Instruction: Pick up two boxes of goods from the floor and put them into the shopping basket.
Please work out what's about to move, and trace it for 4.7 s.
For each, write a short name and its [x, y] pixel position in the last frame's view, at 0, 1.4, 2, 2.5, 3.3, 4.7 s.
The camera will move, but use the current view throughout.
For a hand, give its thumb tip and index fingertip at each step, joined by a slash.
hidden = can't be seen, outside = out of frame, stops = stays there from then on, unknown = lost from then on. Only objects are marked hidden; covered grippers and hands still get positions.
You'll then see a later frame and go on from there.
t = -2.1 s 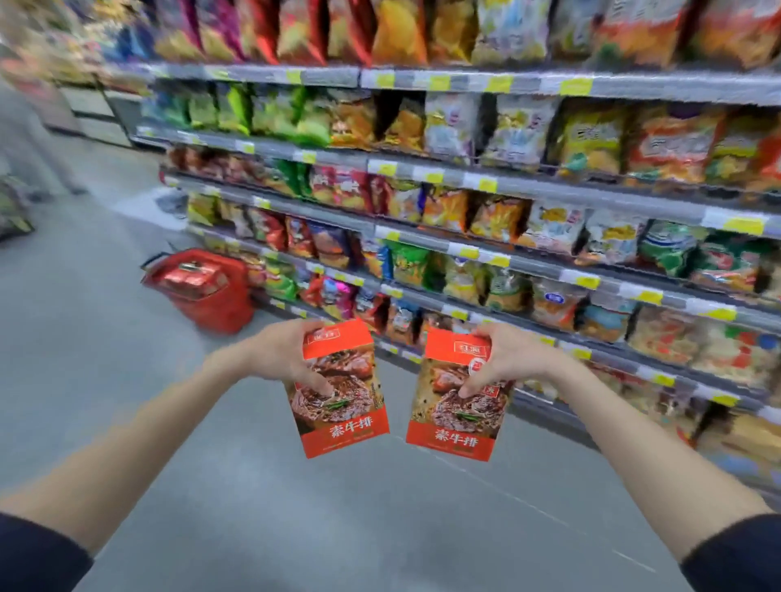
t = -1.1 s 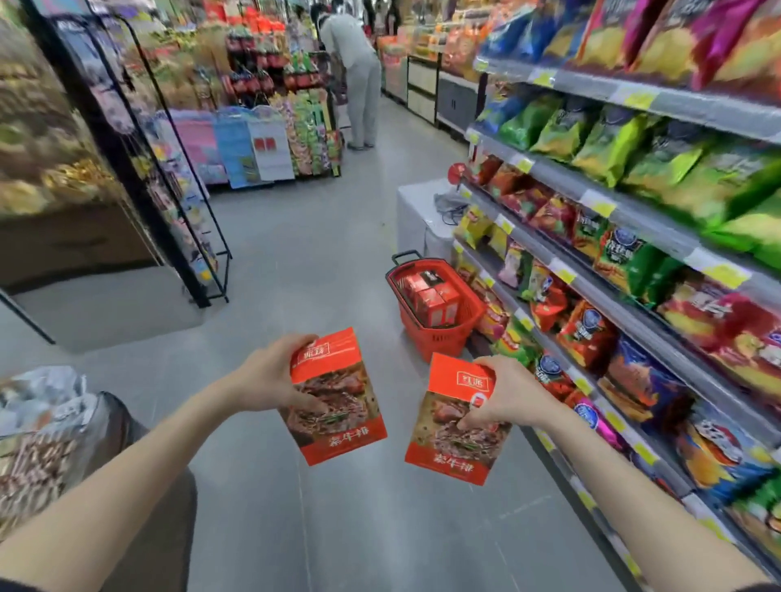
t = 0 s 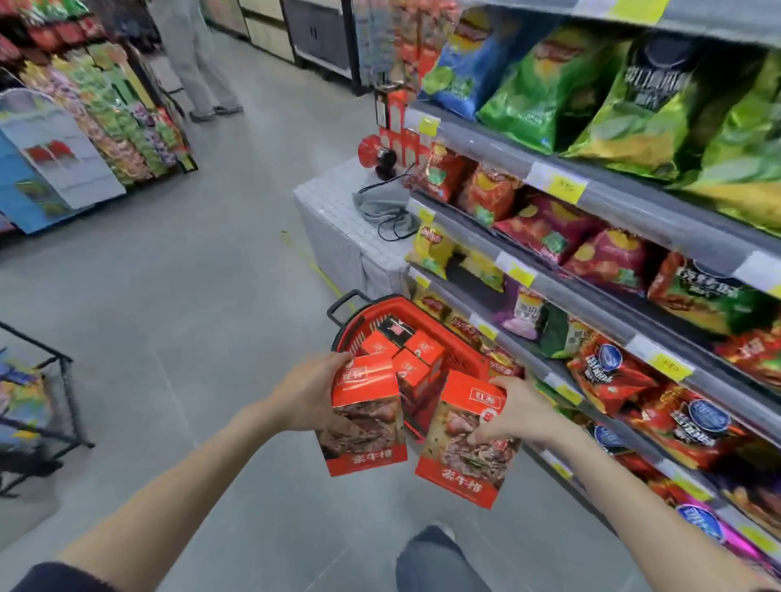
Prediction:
red vegetarian steak box: [470, 439] [451, 379] [450, 383] [449, 386] [409, 339] [409, 339]
red vegetarian steak box: [362, 415] [412, 342] [413, 348] [414, 354] [436, 362] [446, 372]
left hand: [362, 430]/[357, 355] [402, 352]/[420, 326] unknown
right hand: [468, 448]/[480, 398] [438, 375]/[471, 395] unknown

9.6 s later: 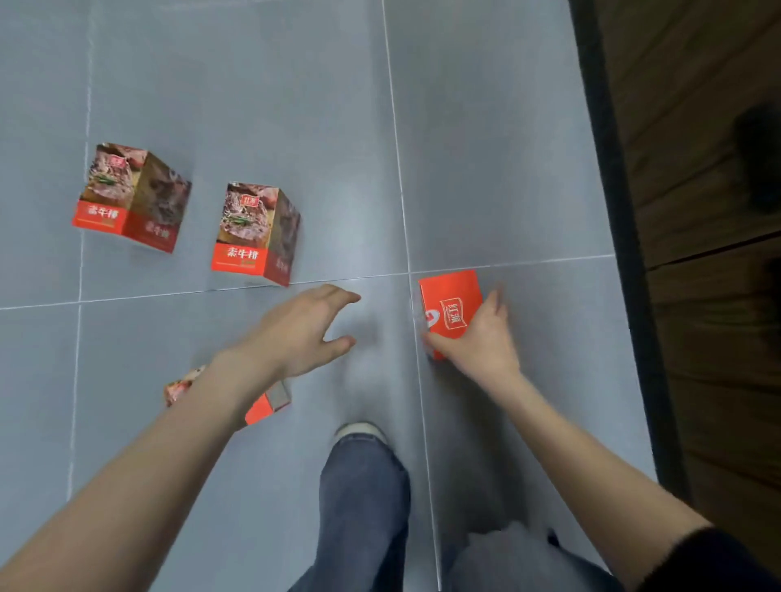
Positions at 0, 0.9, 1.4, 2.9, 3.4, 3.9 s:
red vegetarian steak box: [451, 311] [398, 303] [310, 328] [334, 314] [81, 421] hidden
red vegetarian steak box: [238, 398] [238, 398] [228, 395] [265, 367] outside hidden
left hand: [353, 335]/[357, 291] [214, 388]/[191, 349] [204, 415]/[202, 417] [239, 396]/[215, 391] unknown
right hand: [417, 337]/[495, 288] [387, 329]/[420, 267] [295, 357]/[302, 286] [312, 341]/[325, 269] outside unknown

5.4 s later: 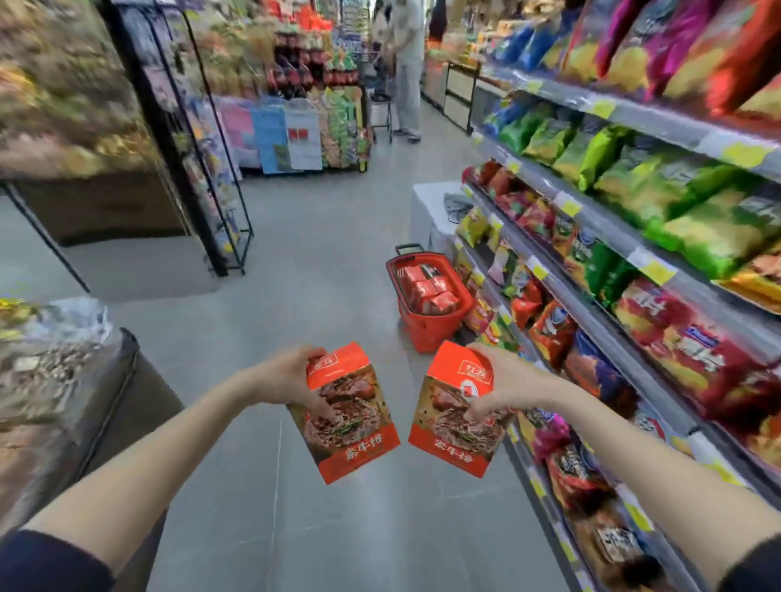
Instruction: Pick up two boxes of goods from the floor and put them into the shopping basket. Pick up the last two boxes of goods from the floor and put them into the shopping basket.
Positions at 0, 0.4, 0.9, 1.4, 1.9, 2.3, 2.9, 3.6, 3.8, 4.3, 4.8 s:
red vegetarian steak box: [460, 409] [397, 288] [398, 234] [424, 212] [431, 224] [437, 243] [442, 265] [442, 254] [442, 254] hidden hidden
red vegetarian steak box: [344, 413] [321, 280] [348, 223] [390, 200] [421, 203] [429, 229] [435, 252] [432, 236] [432, 236] hidden hidden
left hand: [334, 419]/[334, 368] [314, 283]/[314, 264] [345, 225]/[348, 213] [385, 201]/[394, 196] [415, 206]/[435, 204] [419, 232]/[439, 230] [422, 255]/[442, 251] [439, 205]/[454, 216] [446, 196]/[463, 210] [436, 237]/[463, 251] [439, 352]/[481, 384]
right hand: [465, 418]/[462, 354] [398, 288]/[404, 253] [398, 231]/[409, 215] [421, 210]/[437, 204] [423, 221]/[448, 225] [429, 243]/[450, 240] [434, 268]/[452, 261] [443, 224]/[463, 230] [448, 210]/[469, 223] [403, 256]/[425, 272] [357, 379]/[358, 430]

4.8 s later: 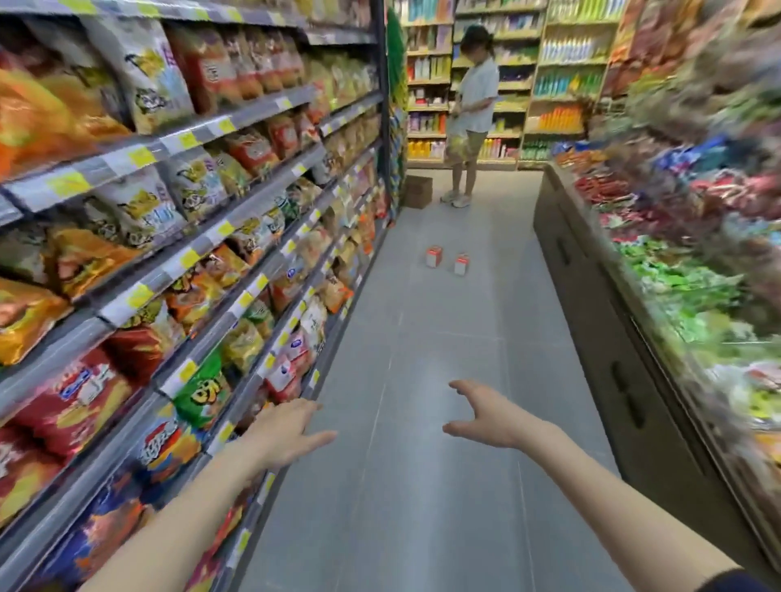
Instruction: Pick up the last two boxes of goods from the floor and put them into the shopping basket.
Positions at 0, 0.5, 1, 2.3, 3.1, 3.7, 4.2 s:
left hand: [340, 432]/[321, 400] [426, 280]/[418, 269] [452, 211]/[443, 206] [466, 176]/[459, 178] [465, 235]/[458, 237] [470, 258]/[460, 253] [460, 243]/[458, 244]
right hand: [443, 425]/[451, 379] [484, 293]/[494, 277] [513, 217]/[519, 208] [492, 174]/[495, 174] [477, 235]/[474, 233] [472, 259]/[470, 257] [463, 250]/[459, 252]

